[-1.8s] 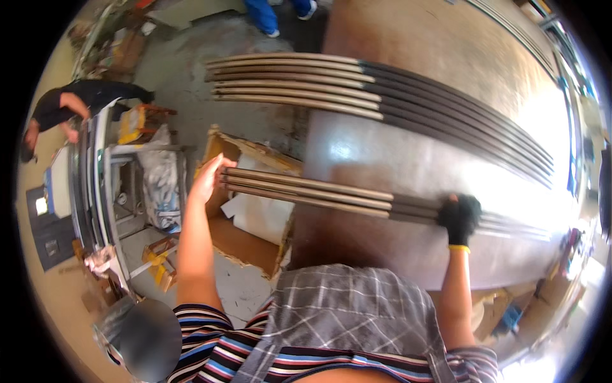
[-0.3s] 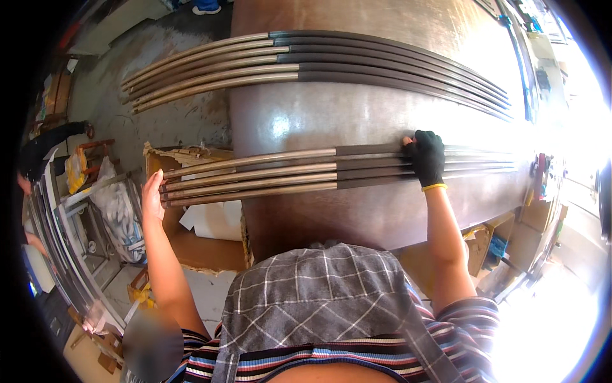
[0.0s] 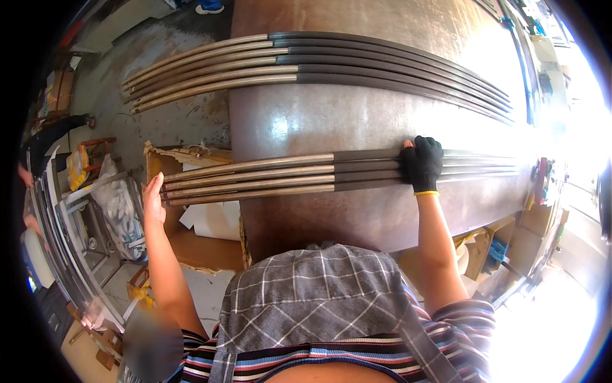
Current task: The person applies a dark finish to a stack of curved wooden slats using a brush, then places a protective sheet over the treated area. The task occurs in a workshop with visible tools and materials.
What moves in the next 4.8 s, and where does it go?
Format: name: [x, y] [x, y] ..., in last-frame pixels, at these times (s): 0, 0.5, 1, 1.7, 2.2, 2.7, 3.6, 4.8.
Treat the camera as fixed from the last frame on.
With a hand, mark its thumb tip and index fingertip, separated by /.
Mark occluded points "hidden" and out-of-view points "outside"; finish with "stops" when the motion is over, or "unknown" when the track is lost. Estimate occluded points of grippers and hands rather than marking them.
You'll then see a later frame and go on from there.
long rod with black sleeve: [321, 79] [321, 79] [297, 67] [344, 122] [355, 144] stops
long rod with black sleeve: [321, 70] [321, 70] [321, 70] [321, 70] [321, 70] [321, 70] [319, 80] [352, 133]
left hand: [160, 176]/[164, 174] [159, 169]/[165, 171] [136, 104]/[142, 109] [155, 149]/[163, 148] [157, 159]/[161, 158] [140, 134]/[151, 136] [139, 115]/[145, 119] [155, 156]/[162, 156]
right hand: [406, 142]/[416, 148] [410, 144]/[417, 150] [384, 102]/[386, 75] [396, 117]/[409, 120] [398, 135]/[410, 141] [409, 125]/[418, 120] [382, 86]/[394, 78] [403, 127]/[414, 132]

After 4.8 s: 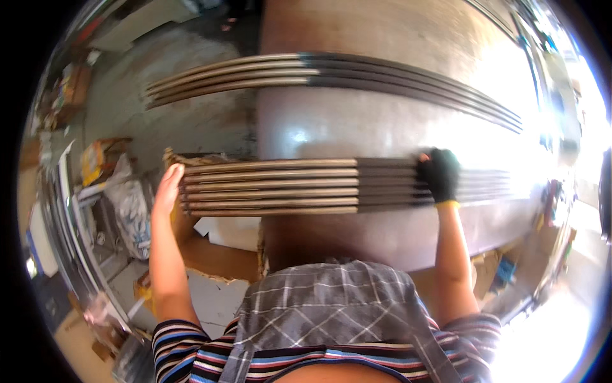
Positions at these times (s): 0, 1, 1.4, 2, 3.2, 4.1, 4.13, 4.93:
long rod with black sleeve: [335, 82] [339, 99] [374, 134] [376, 153] stops
long rod with black sleeve: [341, 74] [341, 74] [341, 74] [341, 74] [371, 107] [379, 142] [378, 141] [376, 147]
left hand: [179, 166]/[185, 165] [158, 114]/[164, 116] [176, 144]/[182, 146] [177, 158]/[182, 157] [174, 126]/[181, 129] [179, 136]/[181, 143] [179, 138]/[180, 145] [156, 86]/[161, 92]
right hand: [422, 157]/[433, 162] [406, 102]/[414, 99] [433, 132]/[441, 136] [435, 149]/[442, 155] [424, 107]/[434, 108] [426, 137]/[436, 143] [427, 137]/[435, 143] [405, 102]/[410, 72]

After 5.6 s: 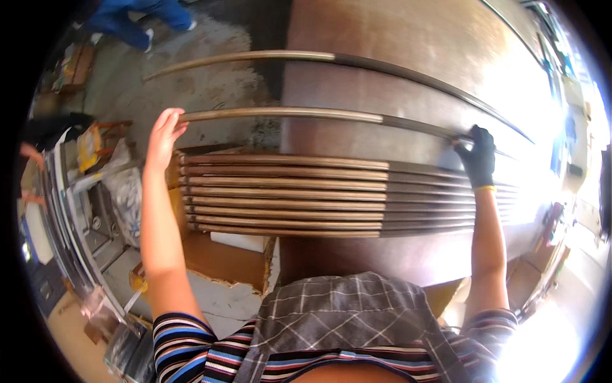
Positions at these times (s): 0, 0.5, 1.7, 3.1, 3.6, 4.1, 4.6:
long rod with black sleeve: [402, 124] [407, 146] [411, 160] stops
long rod with black sleeve: [358, 61] [358, 61] [361, 68] [400, 133] [389, 148] [394, 116] [394, 116]
left hand: [175, 113]/[183, 112] [182, 128]/[187, 137] [145, 72]/[152, 83] [175, 124]/[182, 124] [178, 136]/[177, 129] [221, 144]/[214, 127] [397, 258]/[411, 244]
right hand: [458, 143]/[472, 131] [460, 147]/[470, 153] [446, 102]/[454, 79] [461, 138]/[471, 143] [457, 153]/[464, 163] [437, 210]/[465, 201] [420, 263]/[445, 258]

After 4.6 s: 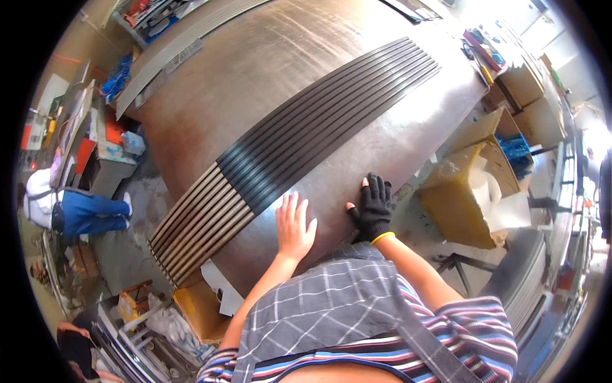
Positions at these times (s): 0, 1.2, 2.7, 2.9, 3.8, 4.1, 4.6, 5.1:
left hand: [314, 221]/[306, 202] [352, 146]/[347, 144] [393, 43]/[384, 39] [392, 47]/[382, 43] unknown
right hand: [351, 208]/[365, 181] [473, 132]/[476, 125] outside outside outside outside outside outside

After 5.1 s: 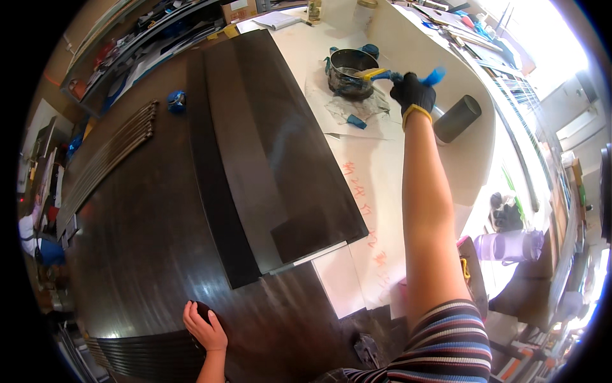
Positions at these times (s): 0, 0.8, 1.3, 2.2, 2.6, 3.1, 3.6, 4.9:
blue and yellow paintbrush: [394, 77] [395, 84] [407, 92] [370, 111] [375, 179] [217, 376] [187, 373] [165, 374]
right hand: [396, 83]/[403, 82] [396, 96]/[408, 98] [415, 87]/[410, 88] [393, 134]/[388, 127] [406, 213]/[390, 211] outside outside outside/[171, 380]

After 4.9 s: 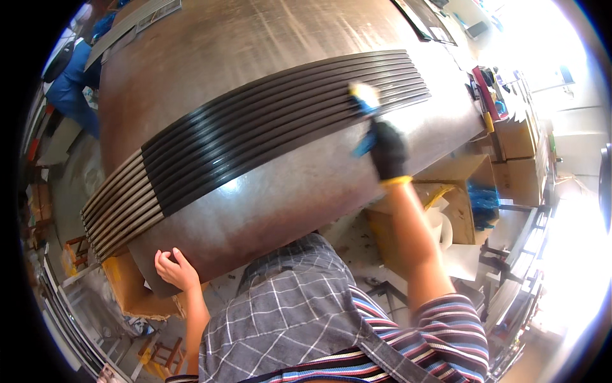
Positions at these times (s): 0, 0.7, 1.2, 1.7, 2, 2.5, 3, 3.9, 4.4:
blue and yellow paintbrush: [370, 113] [400, 77] [319, 95] [228, 146] [253, 107] [244, 112] [201, 134] [217, 179] [261, 192]
left hand: [175, 248]/[169, 254] [174, 253]/[169, 257] [179, 251]/[173, 256] [161, 243]/[154, 248] [144, 222]/[129, 216] unknown
right hand: [375, 133]/[372, 127] [410, 88]/[407, 79] [342, 100]/[337, 100] [246, 163]/[232, 159] [277, 110]/[270, 111] [257, 123]/[254, 123] [221, 128]/[221, 127] [238, 180]/[237, 176] [280, 211]/[276, 208]

